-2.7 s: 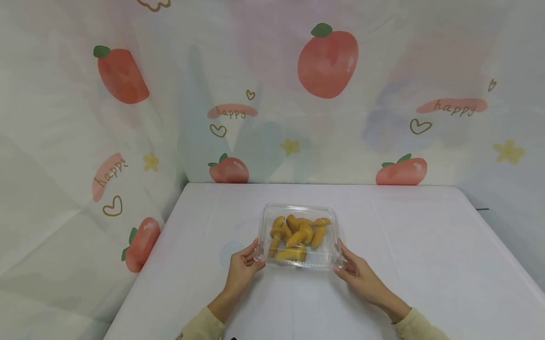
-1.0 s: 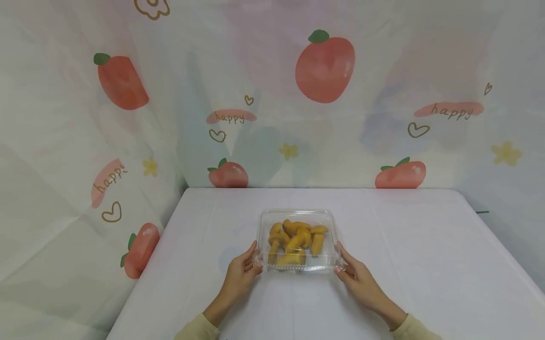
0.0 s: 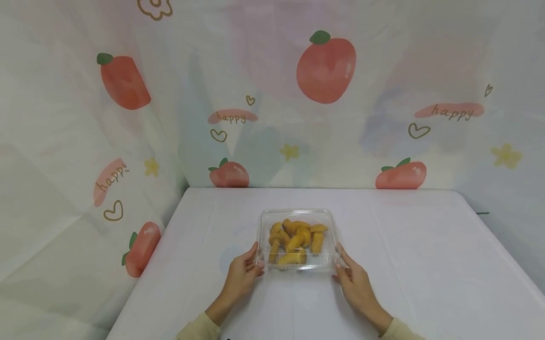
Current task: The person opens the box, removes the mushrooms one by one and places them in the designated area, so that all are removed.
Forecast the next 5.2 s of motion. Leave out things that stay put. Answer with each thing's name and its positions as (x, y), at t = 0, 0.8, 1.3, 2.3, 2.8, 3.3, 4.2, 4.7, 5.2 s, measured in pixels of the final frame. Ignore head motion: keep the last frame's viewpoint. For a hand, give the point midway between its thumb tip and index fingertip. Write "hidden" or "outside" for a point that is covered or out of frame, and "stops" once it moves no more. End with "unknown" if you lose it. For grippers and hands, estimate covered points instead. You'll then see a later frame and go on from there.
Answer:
clear plastic clamshell box: (297, 241) (298, 240) (300, 242) (301, 241) (301, 238) (301, 235) (300, 228) stops
left hand: (271, 252) (270, 249) (270, 247) (268, 225) (267, 215) (267, 207) (272, 198) (275, 197) (277, 197)
right hand: (346, 253) (349, 252) (352, 250) (353, 229) (353, 219) (350, 211) (345, 200) (341, 198) (338, 199)

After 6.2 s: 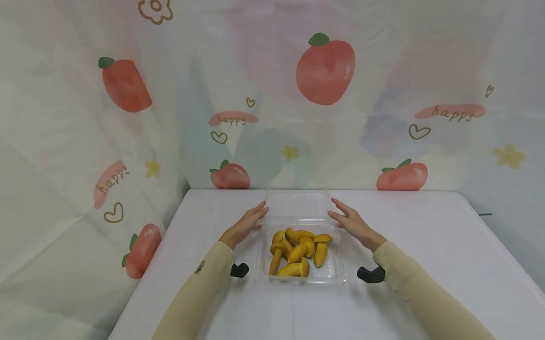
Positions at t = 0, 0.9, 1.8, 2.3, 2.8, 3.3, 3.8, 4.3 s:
left hand: (277, 204) (269, 208) (269, 222) (275, 240) (275, 245) stops
right hand: (339, 205) (347, 207) (343, 221) (340, 231) (335, 231) (332, 235) (325, 241) (317, 249)

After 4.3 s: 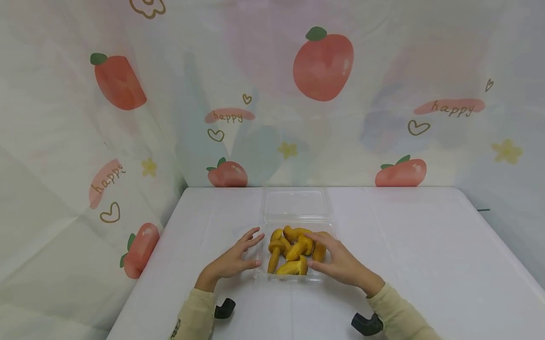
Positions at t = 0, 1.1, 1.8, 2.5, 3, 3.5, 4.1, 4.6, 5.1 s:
yellow mushroom with darker cap: (293, 267) (293, 267) (293, 267) (298, 255) (308, 242) (323, 236) (332, 226) (340, 224) (348, 225)
right hand: (315, 247) (310, 262) (309, 262) (312, 251) (317, 235) (325, 229) (341, 221) (347, 222) (355, 222)

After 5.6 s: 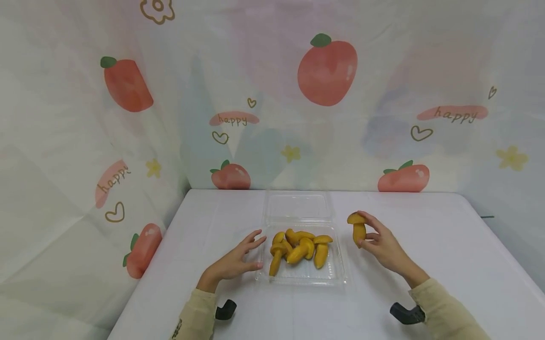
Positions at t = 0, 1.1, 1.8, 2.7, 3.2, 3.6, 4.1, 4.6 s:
yellow mushroom with darker cap: (358, 229) (352, 241) stops
right hand: (365, 226) (361, 238) (362, 239) (365, 238) (368, 227) (355, 227) (342, 232) (329, 236)

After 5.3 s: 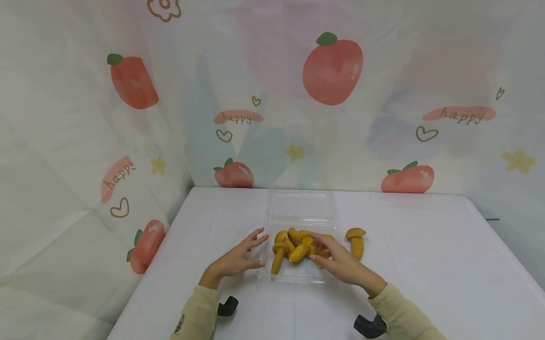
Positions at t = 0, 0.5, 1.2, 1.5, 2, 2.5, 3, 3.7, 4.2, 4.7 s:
yellow mushroom: (302, 249) (300, 251) (309, 247) (312, 242) (319, 239) (329, 235) (341, 232) (364, 236) (378, 238) (383, 242)
right hand: (318, 245) (309, 253) (315, 255) (321, 246) (323, 236) (335, 233) (348, 230) (370, 232) (385, 234) (389, 237)

